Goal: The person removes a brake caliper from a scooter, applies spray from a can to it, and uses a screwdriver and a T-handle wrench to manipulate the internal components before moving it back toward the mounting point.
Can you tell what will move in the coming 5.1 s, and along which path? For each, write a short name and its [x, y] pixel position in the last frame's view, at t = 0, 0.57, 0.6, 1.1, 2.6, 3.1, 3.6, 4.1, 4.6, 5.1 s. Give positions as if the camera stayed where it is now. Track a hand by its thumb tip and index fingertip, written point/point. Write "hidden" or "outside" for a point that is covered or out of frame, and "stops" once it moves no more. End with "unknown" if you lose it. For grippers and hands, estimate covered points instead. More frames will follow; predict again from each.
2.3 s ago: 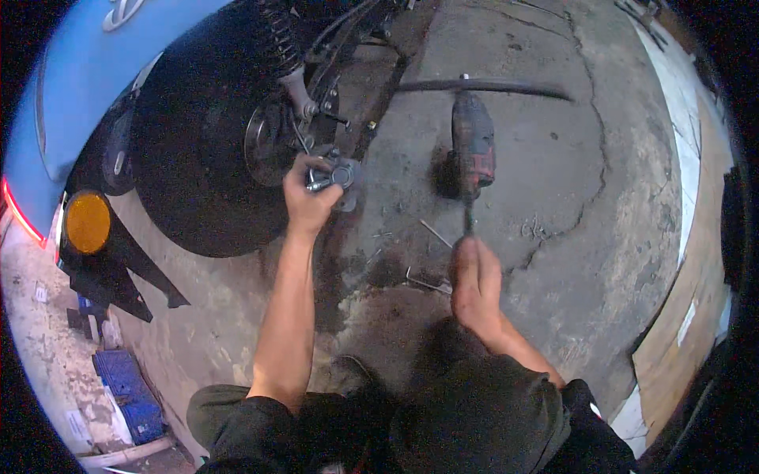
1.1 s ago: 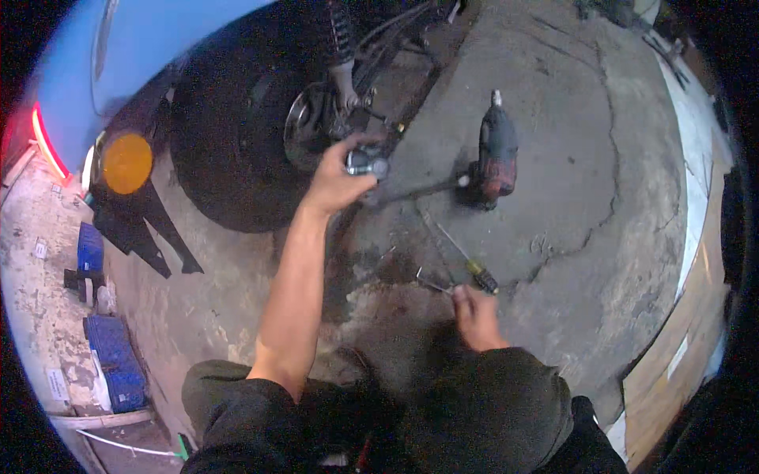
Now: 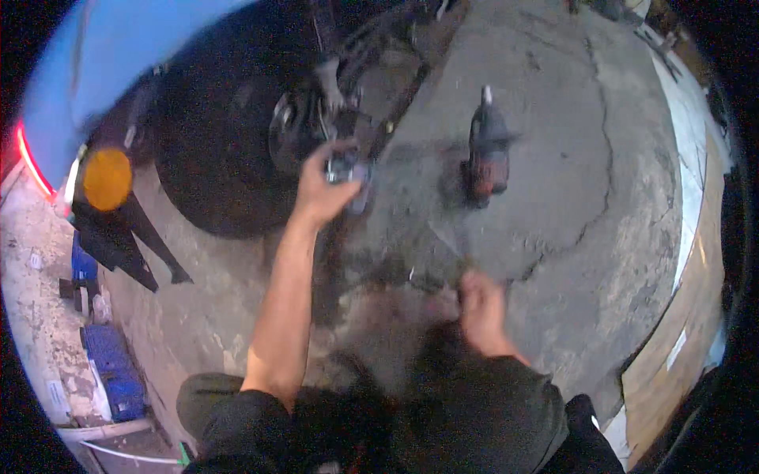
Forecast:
T-handle wrench: [453, 187] [452, 186] [516, 166] [473, 202] [457, 223] [495, 199] [416, 222] [431, 218] [476, 222] [503, 168]
black brake caliper: [346, 172] [351, 168] [357, 158] [349, 162] [379, 156] [368, 156] [367, 160] [377, 159] [370, 162] [354, 173]
left hand: [357, 177]/[352, 148] [359, 173]/[351, 143] [361, 175]/[353, 145] [361, 172]/[354, 142] [380, 150]/[378, 144] [365, 153]/[364, 140] [354, 141]/[367, 136] [360, 146]/[362, 142] [380, 170]/[367, 149] [351, 180]/[344, 156]
right hand: [468, 273]/[460, 284] [467, 272]/[462, 275] [466, 276]/[461, 279] [485, 276]/[481, 289] [487, 301]/[485, 302] [495, 288]/[488, 306] [462, 291]/[460, 305] [464, 293]/[457, 304] [488, 288]/[481, 304] [480, 255]/[476, 270]

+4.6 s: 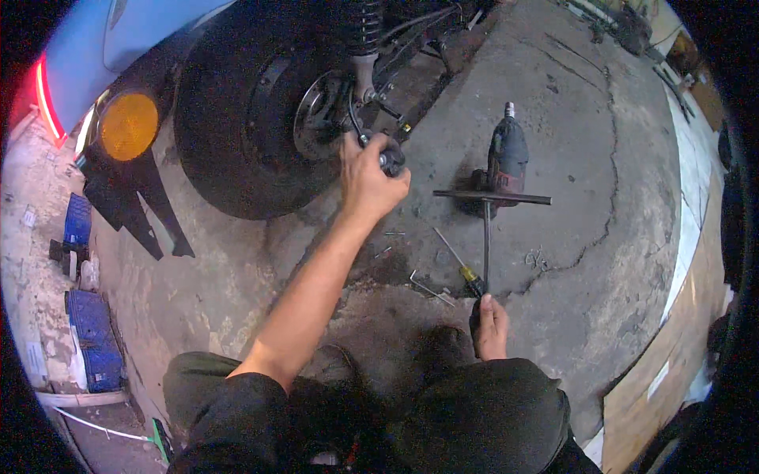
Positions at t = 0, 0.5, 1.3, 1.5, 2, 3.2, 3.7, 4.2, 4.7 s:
T-handle wrench: [486, 231] [514, 184] [455, 169] [429, 184] [487, 147] [516, 266] [519, 268] [524, 277] [524, 277]
black brake caliper: [388, 160] [371, 169] [351, 170] [359, 166] [355, 173] [363, 150] stops
metal caliper bracket with pins: hidden hidden hidden hidden hidden [304, 287] [308, 276] [388, 222] [436, 218]
left hand: [398, 169]/[389, 147] [369, 175]/[365, 151] [362, 179]/[354, 161] [361, 178]/[355, 159] [361, 184]/[353, 165] [302, 262]/[294, 252] [310, 287]/[305, 269] [388, 233]/[373, 221] [437, 209]/[417, 205]
right hand: [487, 297]/[478, 312] [487, 263]/[481, 277] [464, 258]/[463, 271] [458, 250]/[455, 266] [461, 247]/[451, 260] [538, 305]/[539, 309] [545, 307]/[548, 302] [423, 276]/[425, 267] [462, 244]/[446, 247]

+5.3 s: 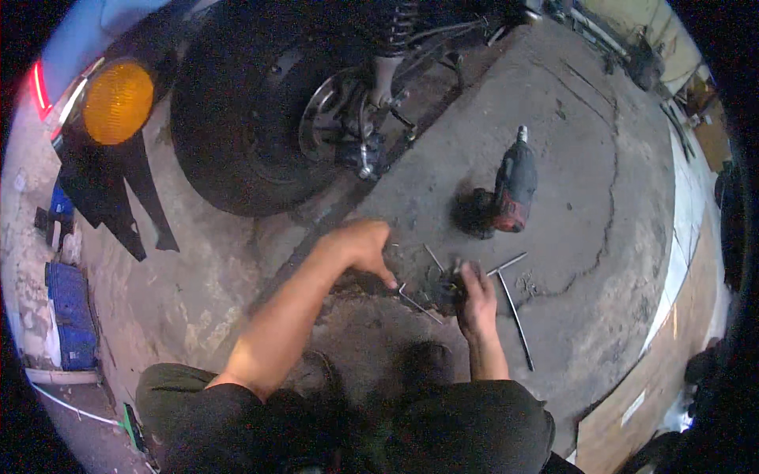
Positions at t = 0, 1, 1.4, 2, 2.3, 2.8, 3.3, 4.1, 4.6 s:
metal caliper bracket with pins: [452, 282] [430, 319] [409, 333] [405, 326] [405, 326] hidden hidden hidden hidden
left hand: [390, 283]/[381, 244] [357, 186]/[352, 182] [372, 180]/[369, 175] [363, 196]/[371, 198] [376, 313]/[368, 294] [111, 390]/[118, 388] [120, 460]/[126, 462] [66, 191]/[71, 199] [119, 88]/[120, 101]
right hand: [470, 266]/[460, 264] [422, 322]/[418, 319] [413, 336]/[411, 328] [439, 330]/[446, 316] [508, 382]/[513, 380] outside outside/[618, 13] outside/[567, 47] outside

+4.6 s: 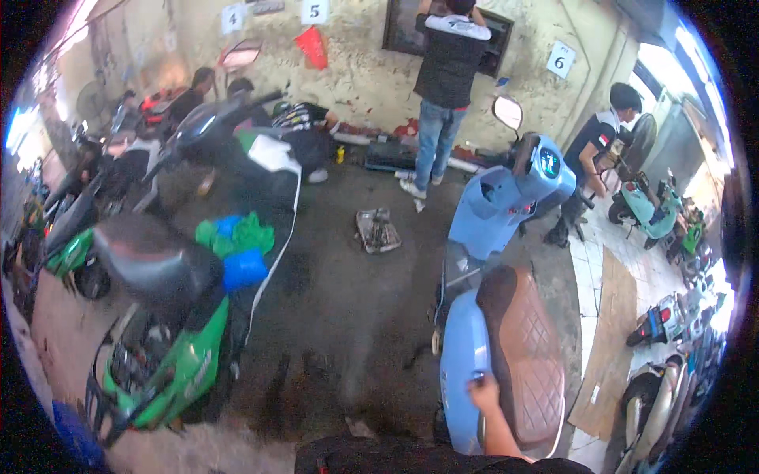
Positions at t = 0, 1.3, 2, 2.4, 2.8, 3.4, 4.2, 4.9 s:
blue spray can: hidden [397, 182] [397, 182] [397, 182] [397, 182] [378, 182] [398, 185] [383, 307]
left hand: [277, 454]/[278, 457] [362, 164]/[360, 167] [290, 201]/[287, 207] [294, 197]/[290, 203] [295, 195]/[291, 201] [299, 195]/[297, 199] [316, 177]/[314, 177] [402, 191]/[405, 190]
right hand: [465, 386]/[475, 373] [413, 179]/[417, 188] [396, 197]/[395, 201] [390, 195]/[394, 199] [387, 197]/[392, 199] [378, 183]/[386, 185] [388, 186]/[399, 191] [389, 302]/[373, 347]

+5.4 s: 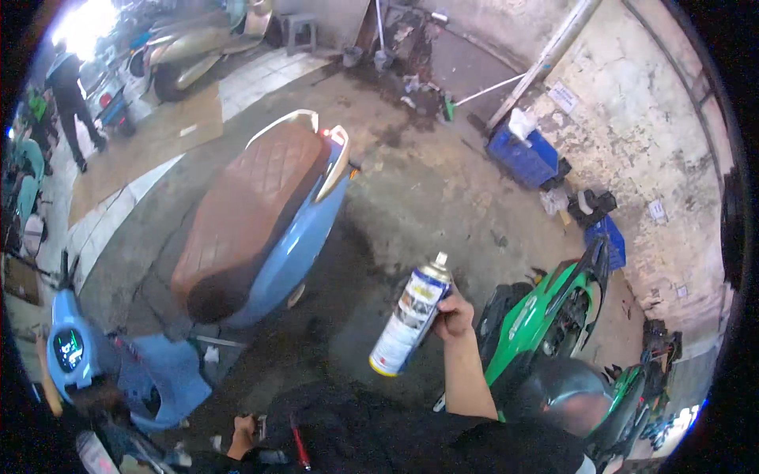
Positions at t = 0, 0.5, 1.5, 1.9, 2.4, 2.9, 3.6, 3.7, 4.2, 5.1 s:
black brake caliper: hidden hidden hidden hidden hidden hidden [283, 209] [286, 211] [276, 192] [265, 196]
blue spray can: [410, 318] [519, 262] [431, 65] [329, 23] [268, 49] [257, 124] [273, 156] [272, 155] [265, 155] [272, 152]
left hand: [255, 409]/[251, 409] [359, 212]/[352, 213] [344, 141]/[343, 147] [392, 143]/[393, 148] [334, 126]/[336, 131] [294, 171]/[301, 180] [287, 209]/[286, 219] [295, 212]/[287, 219] [291, 197]/[276, 199] [276, 202]/[267, 206]
right hand: [444, 304]/[430, 261] [539, 255]/[549, 255] [433, 57]/[446, 57] [317, 25]/[312, 18] [254, 70]/[235, 69] [255, 155]/[237, 164] [269, 166]/[256, 176] [271, 165]/[258, 175] [266, 156]/[253, 164] [265, 164]/[260, 173]

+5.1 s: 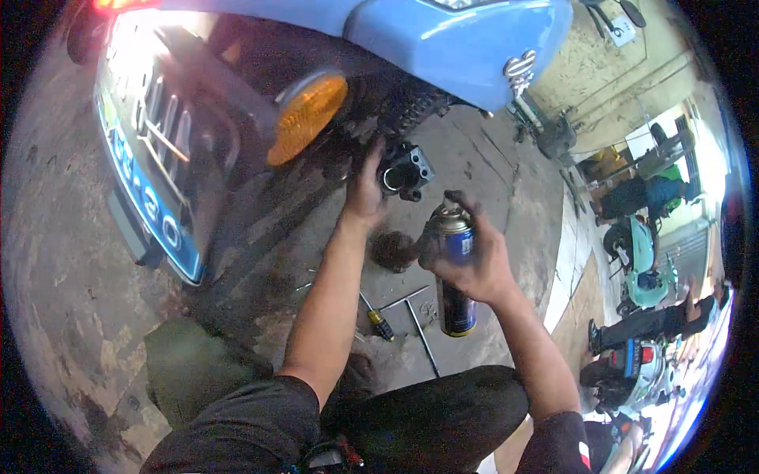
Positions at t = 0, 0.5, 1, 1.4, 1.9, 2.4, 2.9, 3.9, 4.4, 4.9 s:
blue spray can: [453, 268] [436, 261] [437, 262] [436, 260] [435, 260] [445, 263] [442, 260] [408, 248] stops
left hand: [373, 142]/[394, 138] [383, 147]/[390, 139] [382, 142]/[392, 136] [384, 140]/[394, 135] [382, 140]/[393, 136] [372, 141]/[386, 133] [399, 170]/[390, 150] [395, 162]/[403, 147] stops
right hand: [440, 257]/[452, 194] [416, 247]/[432, 191] [417, 244]/[435, 190] [416, 241]/[433, 190] [415, 239]/[432, 191] [429, 240]/[448, 187] [432, 228]/[456, 174] [403, 197]/[435, 165] [404, 188]/[435, 158] [405, 191]/[435, 160]

